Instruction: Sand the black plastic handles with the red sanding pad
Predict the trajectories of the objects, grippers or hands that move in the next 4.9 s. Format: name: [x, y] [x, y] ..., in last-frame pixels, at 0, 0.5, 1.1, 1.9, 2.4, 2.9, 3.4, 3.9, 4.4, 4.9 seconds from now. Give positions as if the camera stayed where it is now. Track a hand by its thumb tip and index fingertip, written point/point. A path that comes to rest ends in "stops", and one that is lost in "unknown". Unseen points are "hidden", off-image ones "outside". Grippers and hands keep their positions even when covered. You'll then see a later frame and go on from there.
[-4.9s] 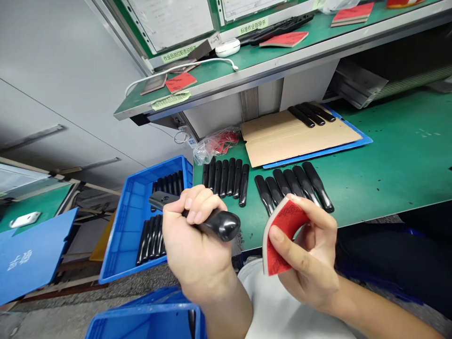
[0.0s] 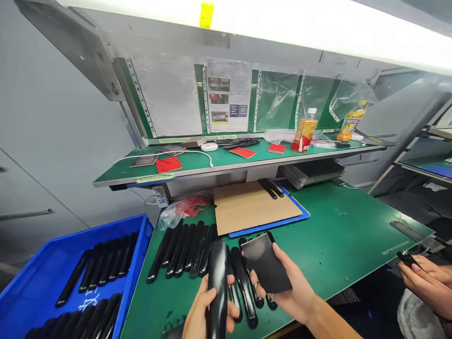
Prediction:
red sanding pad: [266, 264] outside [229, 244] outside [244, 257] [232, 271] [217, 332] [223, 292] outside outside
black plastic handle: [218, 290] [197, 319] outside [174, 314] [165, 318] [166, 316] [157, 324] [149, 314] [186, 316] [192, 301]
left hand: [218, 285]/[224, 279] [208, 312]/[212, 285] outside/[150, 308] [150, 278]/[161, 274] [139, 279]/[150, 274] [143, 278]/[153, 269] [140, 280]/[149, 272] [125, 272]/[160, 247] [186, 260]/[194, 249] [188, 256]/[195, 249]
right hand: [271, 247]/[246, 263] outside [243, 266]/[227, 249] outside [227, 289]/[224, 270] [225, 300]/[219, 277] outside/[214, 330] [226, 312]/[219, 288] outside outside

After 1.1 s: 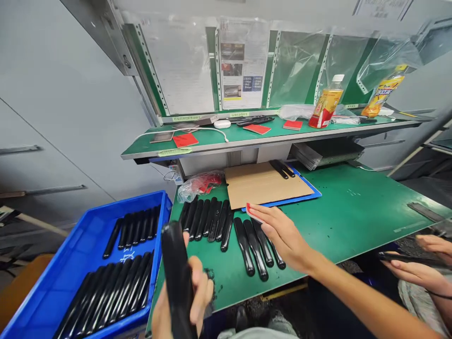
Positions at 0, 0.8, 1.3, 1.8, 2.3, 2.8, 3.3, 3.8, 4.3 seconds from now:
red sanding pad: [249, 208] [264, 296] [262, 222] [251, 232] [246, 268] [244, 247] [256, 281] [246, 319] [335, 275]
black plastic handle: [178, 282] [203, 258] [195, 262] [194, 260] [191, 265] [185, 256] [217, 259] [218, 252] [310, 238]
left hand: [176, 286]/[188, 251] [182, 234]/[191, 231] [174, 233]/[182, 230] [177, 232]/[185, 226] [174, 235]/[181, 229] [163, 226]/[188, 209] [212, 219]/[218, 212] [212, 219]/[218, 214] [315, 236]/[299, 216]
right hand: [264, 225]/[248, 212] [253, 308]/[248, 279] [248, 245]/[244, 232] [247, 253]/[240, 236] [257, 299]/[245, 266] [248, 263]/[241, 244] [262, 309]/[244, 282] outside [348, 296]/[336, 270]

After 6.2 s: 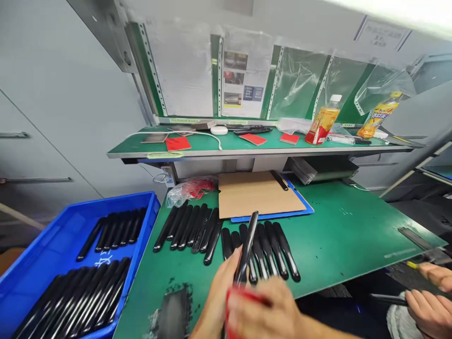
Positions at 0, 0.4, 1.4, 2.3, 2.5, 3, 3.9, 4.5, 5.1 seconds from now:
red sanding pad: [244, 306] [278, 238] [191, 323] [239, 283] [238, 277] [205, 335] [219, 261] [212, 318] outside
black plastic handle: [242, 233] [218, 271] hidden [189, 263] [189, 264] [185, 276] [149, 271] [179, 266] [174, 251]
right hand: [256, 284]/[247, 262] [287, 220]/[262, 231] outside/[180, 324] [238, 288]/[243, 258] [233, 307]/[239, 276] [226, 276]/[226, 255] [219, 270]/[218, 249] outside/[207, 311] outside

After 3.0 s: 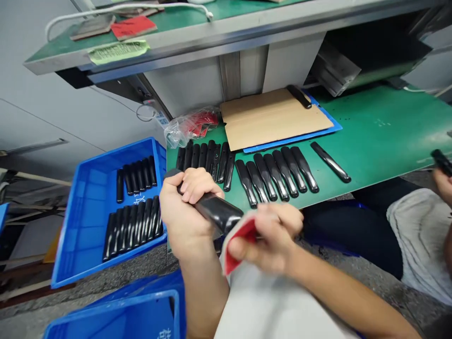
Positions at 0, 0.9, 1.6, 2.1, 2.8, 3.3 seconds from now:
red sanding pad: [239, 242] [240, 185] [247, 237] [214, 305] [282, 220] [283, 235]
black plastic handle: [206, 202] [163, 204] [193, 197] [185, 185] [228, 182] [262, 162]
left hand: [181, 177]/[177, 190] [124, 167]/[130, 156] [165, 157]/[186, 151] [155, 163]/[175, 153] [224, 155]/[212, 134] [266, 149]/[245, 134]
right hand: [250, 197]/[246, 179] [241, 193]/[236, 174] [263, 271]/[239, 232] [245, 333]/[208, 321] [294, 254]/[276, 217] [306, 289]/[282, 269]

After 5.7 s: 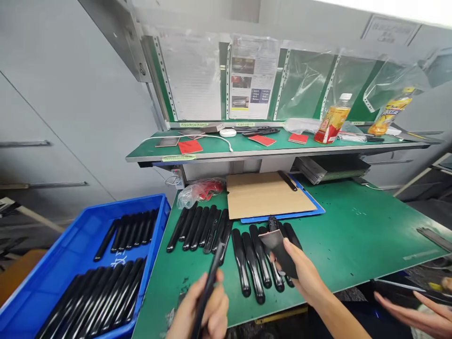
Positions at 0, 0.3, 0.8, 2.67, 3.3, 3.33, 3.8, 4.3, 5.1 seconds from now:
red sanding pad: [278, 251] [270, 276] [230, 297] [225, 264] outside [214, 324] [247, 293] [266, 289] [289, 285]
black plastic handle: [208, 290] [200, 297] [203, 318] [177, 294] [173, 304] [173, 299] [188, 287] [196, 282] [211, 224]
left hand: [213, 277]/[222, 282] [198, 260]/[201, 258] [211, 275]/[211, 259] [173, 268]/[161, 287] [176, 266]/[160, 287] [174, 265]/[160, 285] [184, 250]/[195, 245] [193, 247]/[197, 255] [218, 220]/[217, 216]
right hand: [285, 240]/[266, 242] [276, 259]/[258, 277] [235, 322]/[222, 282] [235, 270]/[231, 251] outside/[202, 332] [216, 325]/[211, 307] [260, 281]/[231, 265] outside [286, 304]/[278, 278]

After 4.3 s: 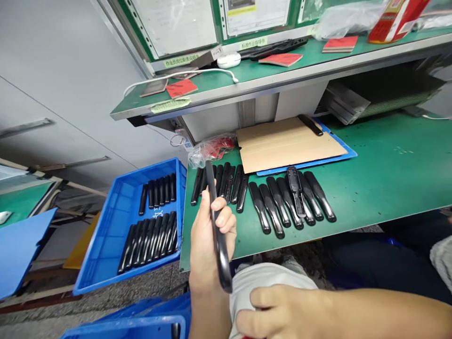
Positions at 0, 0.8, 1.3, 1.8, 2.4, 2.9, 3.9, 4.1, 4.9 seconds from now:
red sanding pad: [293, 230] [317, 225] hidden hidden [321, 232] [271, 175] [235, 287] [244, 175] [272, 235]
black plastic handle: [218, 226] [229, 177] hidden hidden hidden hidden hidden hidden hidden
black plastic handle: [311, 124] [311, 124] [314, 118] [309, 143] [283, 212] [256, 238] [236, 230] [242, 246] [209, 225]
left hand: [208, 196]/[212, 203] [234, 173]/[232, 170] [334, 125]/[327, 122] [322, 143]/[316, 138] [283, 182]/[281, 179] [232, 232]/[248, 211] [233, 215]/[238, 204] [234, 235]/[245, 219] [198, 206]/[199, 211]
right hand: outside [315, 241]/[305, 219] outside/[438, 196] [367, 161]/[349, 158] [450, 195]/outside [289, 177]/[273, 178] [245, 281]/[220, 268] [249, 196]/[236, 191] [285, 223]/[267, 208]

